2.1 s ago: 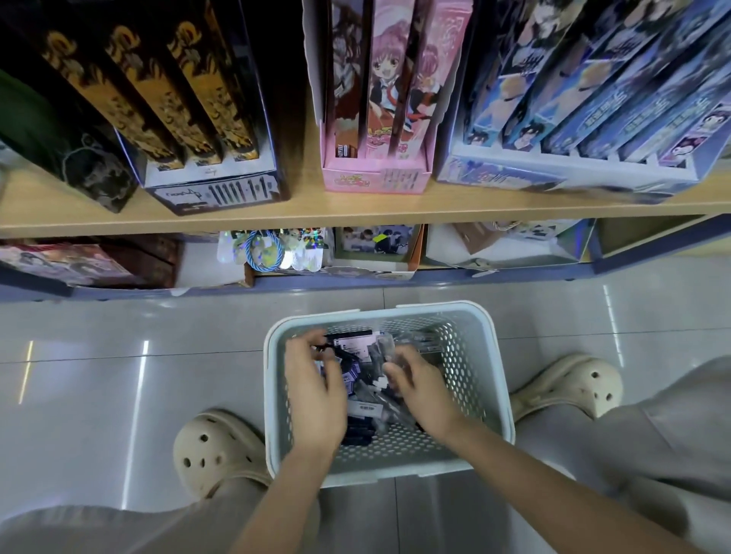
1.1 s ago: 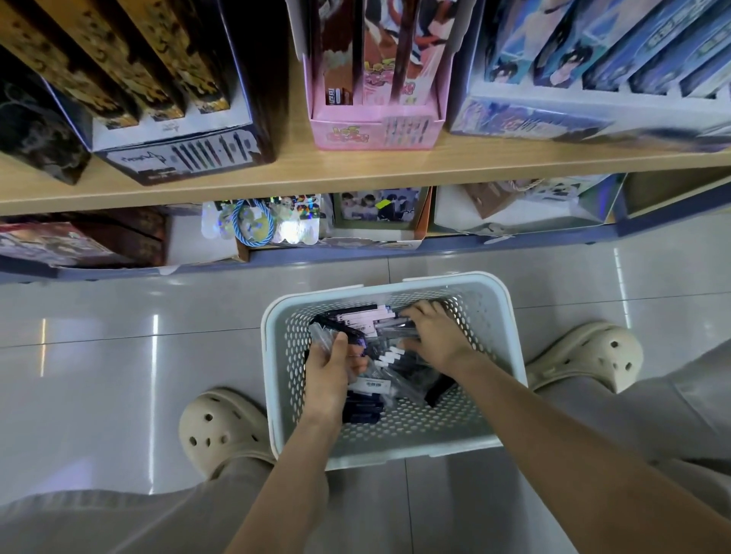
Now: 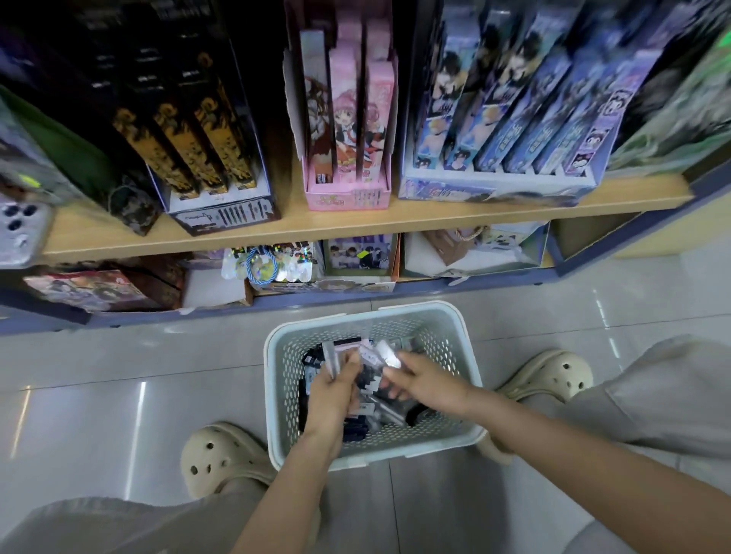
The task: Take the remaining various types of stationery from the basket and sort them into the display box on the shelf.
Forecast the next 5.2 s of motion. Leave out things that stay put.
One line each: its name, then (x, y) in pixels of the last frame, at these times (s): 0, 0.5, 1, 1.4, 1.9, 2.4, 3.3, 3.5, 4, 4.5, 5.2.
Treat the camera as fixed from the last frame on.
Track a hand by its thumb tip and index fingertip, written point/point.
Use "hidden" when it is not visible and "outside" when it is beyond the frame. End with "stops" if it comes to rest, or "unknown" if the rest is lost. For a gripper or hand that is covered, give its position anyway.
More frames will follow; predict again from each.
clear pencil lead case: (388, 355) (434, 278) outside hidden outside outside hidden hidden hidden outside hidden
clear pencil lead case: (368, 356) (406, 335) (430, 140) outside outside outside (402, 10) (393, 4) outside outside outside
clear pencil lead case: (331, 359) (345, 327) (299, 185) outside outside outside outside outside outside outside outside
left hand: (359, 354)/(364, 362) (403, 345)/(398, 340) (404, 184)/(410, 185) outside outside outside outside outside outside outside outside
right hand: (381, 368)/(375, 373) (419, 300)/(409, 306) outside unknown

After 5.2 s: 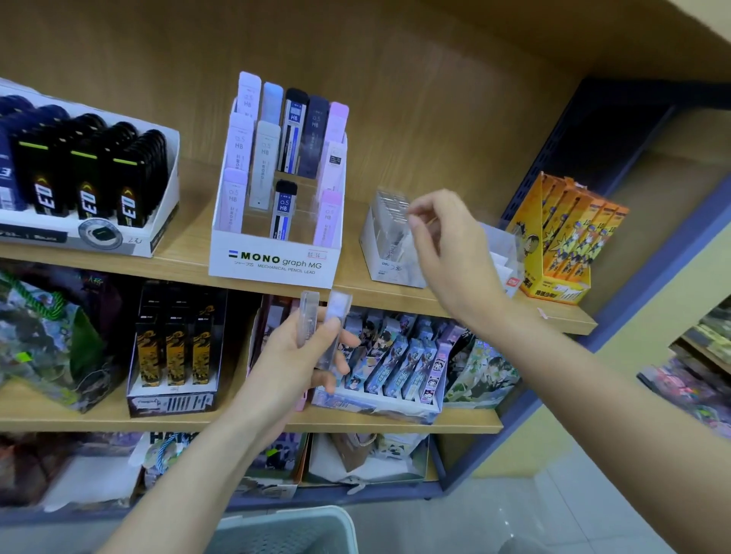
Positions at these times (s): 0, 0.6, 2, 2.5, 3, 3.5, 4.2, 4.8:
clear pencil lead case: (333, 324) (387, 261) hidden hidden hidden hidden hidden hidden
clear pencil lead case: (307, 319) (306, 318) (329, 314) (347, 336) (445, 207) (412, 219) hidden hidden
left hand: (337, 318)/(346, 318) (321, 308)/(320, 344) (326, 312)/(335, 331) (364, 334)/(362, 346) (407, 234)/(416, 209) (398, 242)/(403, 219) (334, 398)/(338, 379) (186, 553)/(187, 517)
right hand: (413, 214)/(404, 214) (409, 238)/(405, 238) (390, 253)/(381, 243) (361, 320)/(357, 316) (467, 187)/(467, 180) (412, 208)/(406, 197) (406, 353)/(402, 354) outside

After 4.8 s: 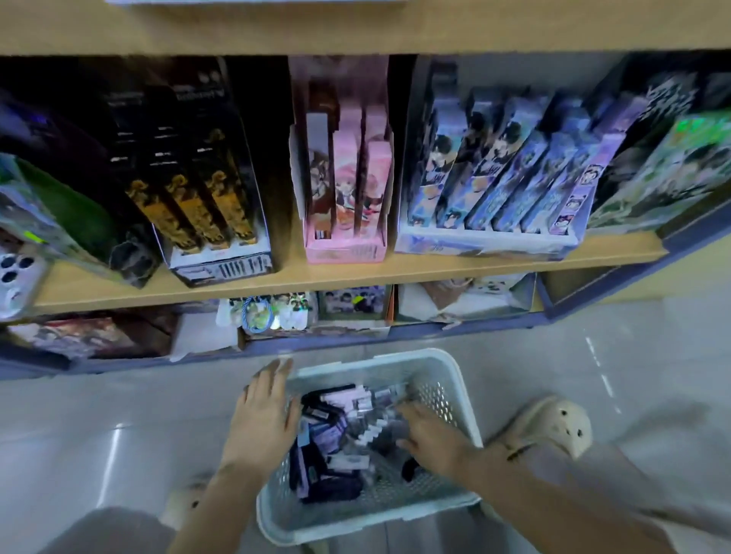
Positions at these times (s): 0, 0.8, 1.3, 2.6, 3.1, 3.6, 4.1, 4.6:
dark lead case with white cap: hidden hidden hidden hidden hidden (368, 404) (347, 409) (324, 411)
clear pencil lead case: hidden hidden hidden (319, 419) (320, 420) (311, 424) (325, 407) (304, 412)
left hand: (294, 397)/(286, 368) (297, 392)/(292, 367) (374, 423)/(363, 407) (337, 422)/(341, 418) (337, 425)/(344, 430) (331, 429)/(336, 427) (355, 415)/(356, 407) (331, 415)/(330, 403)
right hand: (395, 431)/(389, 397) (386, 441)/(390, 424) (367, 406)/(370, 397) (381, 447)/(373, 414) (382, 433)/(374, 416) (380, 411)/(373, 397) (358, 390)/(355, 374) (375, 448)/(375, 429)

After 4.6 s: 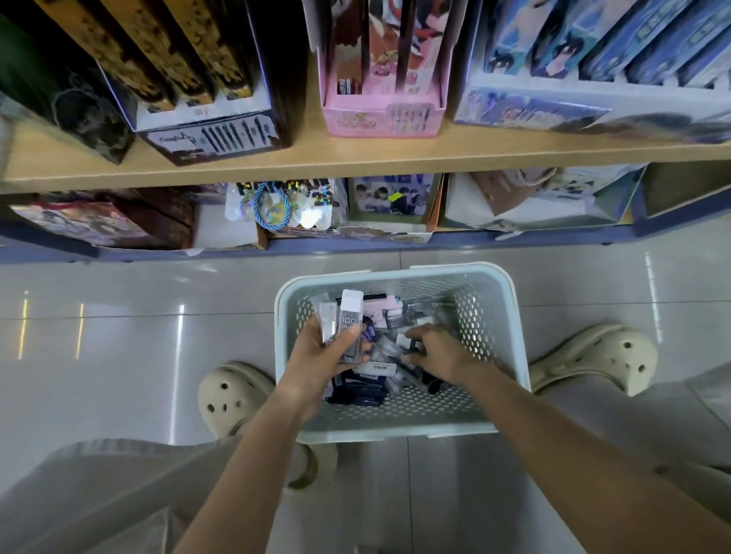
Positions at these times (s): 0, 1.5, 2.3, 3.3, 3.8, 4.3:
clear pencil lead case: (327, 320) (275, 195) hidden hidden hidden hidden
right hand: (405, 357)/(405, 338) outside unknown

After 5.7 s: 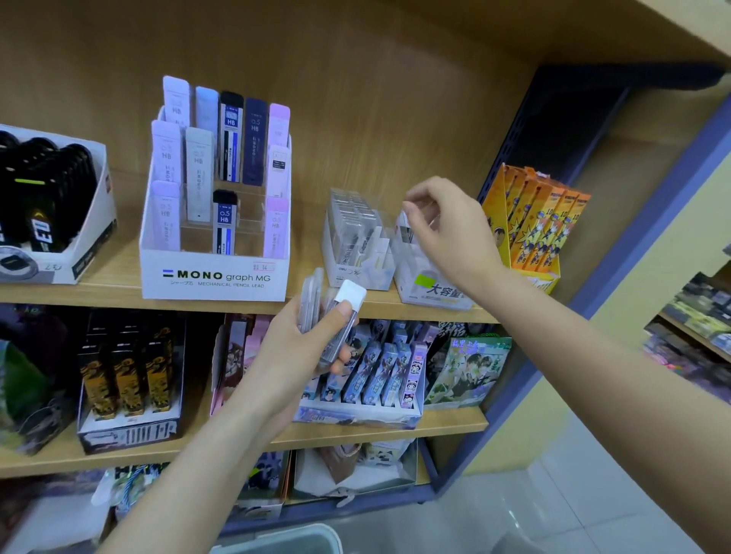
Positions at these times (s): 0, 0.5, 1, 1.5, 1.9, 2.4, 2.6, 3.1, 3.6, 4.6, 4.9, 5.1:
dark lead case with white cap: (340, 321) (364, 286) (426, 214) (409, 228) stops
clear pencil lead case: hidden (323, 335) (324, 329) (333, 320) (334, 327) (393, 233) (387, 228) (367, 238) hidden hidden hidden hidden
clear pencil lead case: (316, 297) (306, 293) (311, 294) (319, 295) (318, 311) (281, 318) (290, 297) (300, 303) (310, 320) (388, 232) hidden hidden
clear pencil lead case: (307, 304) (294, 300) (301, 299) (304, 304) (296, 312) (263, 300) (273, 298) (269, 306) (286, 324) (271, 327) (294, 314) (299, 331)
left hand: (350, 300)/(348, 298) (328, 293)/(343, 303) (333, 320)/(343, 307) (341, 307)/(345, 295) (342, 317)/(344, 307) (296, 297)/(305, 299) (304, 295)/(317, 291) (310, 305)/(309, 316) (320, 322)/(321, 325) (269, 318)/(278, 329) (294, 317)/(295, 326) (306, 336)/(306, 342)
right hand: (408, 202)/(404, 202) (384, 252)/(383, 257) (437, 193)/(439, 193) (415, 214)/(417, 206) (365, 264)/(362, 269) (414, 210)/(416, 204) (406, 200)/(411, 191) (371, 225)/(366, 210) (316, 311)/(314, 305) (378, 226)/(376, 216) (330, 265)/(324, 276) (305, 322)/(304, 325)

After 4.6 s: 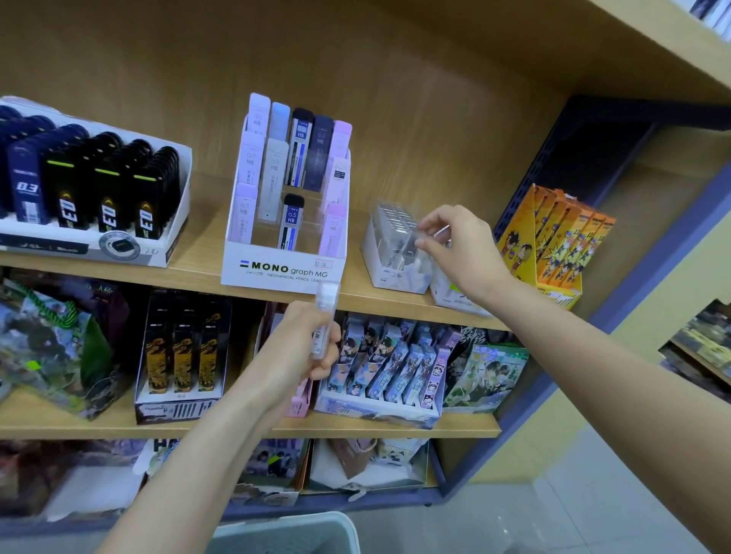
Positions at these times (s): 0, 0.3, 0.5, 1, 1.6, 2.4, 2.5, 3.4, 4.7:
clear pencil lead case: (323, 319) (351, 307) (357, 322) (451, 234) (421, 241) hidden hidden hidden hidden
left hand: (322, 310)/(330, 320) (350, 310)/(352, 318) (360, 328)/(361, 333) (388, 248)/(397, 250) (397, 244)/(409, 219) (211, 510)/(218, 498) (184, 537)/(196, 515) outside/(179, 529) outside
right hand: (421, 235)/(420, 226) (385, 266)/(379, 275) (364, 314)/(364, 316) (474, 223)/(468, 220) (411, 244)/(415, 232) (330, 510)/(323, 511) (311, 542)/(305, 533) outside outside

